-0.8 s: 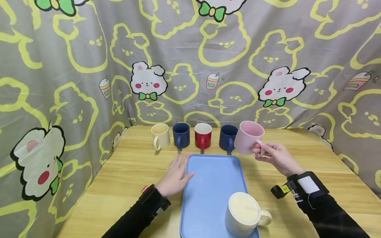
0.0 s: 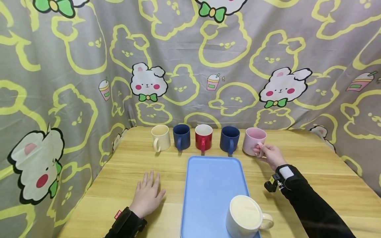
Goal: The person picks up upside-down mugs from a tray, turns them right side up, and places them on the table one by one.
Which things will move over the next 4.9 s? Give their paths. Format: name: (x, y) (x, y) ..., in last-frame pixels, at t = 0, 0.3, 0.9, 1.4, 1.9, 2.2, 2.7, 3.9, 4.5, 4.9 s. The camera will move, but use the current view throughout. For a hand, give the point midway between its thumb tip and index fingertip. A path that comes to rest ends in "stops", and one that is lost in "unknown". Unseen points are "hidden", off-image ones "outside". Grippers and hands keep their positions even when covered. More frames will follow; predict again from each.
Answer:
large cream mug: (245, 217) (245, 217) (245, 217) (245, 217) (245, 217) (245, 217) (244, 217) (243, 207) (234, 186) (236, 175)
right hand: (261, 146) (260, 147) (260, 147) (265, 147) (269, 158) (256, 195) (255, 210) (252, 193) (250, 181) (256, 172)

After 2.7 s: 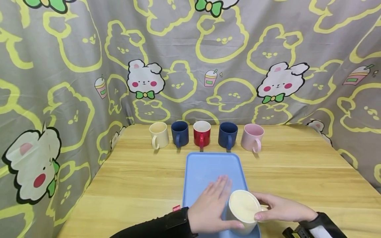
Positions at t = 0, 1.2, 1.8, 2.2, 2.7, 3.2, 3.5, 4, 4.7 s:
large cream mug: (243, 212) (242, 202) (233, 182) (235, 171) (228, 167) (228, 172) (231, 171) (252, 159) hidden
left hand: (241, 201) (253, 203) (246, 196) (243, 194) (231, 164) (230, 171) (230, 170) (244, 166) unknown
right hand: (253, 205) (251, 188) (248, 177) (254, 167) (250, 173) (245, 182) (248, 180) (271, 169) unknown

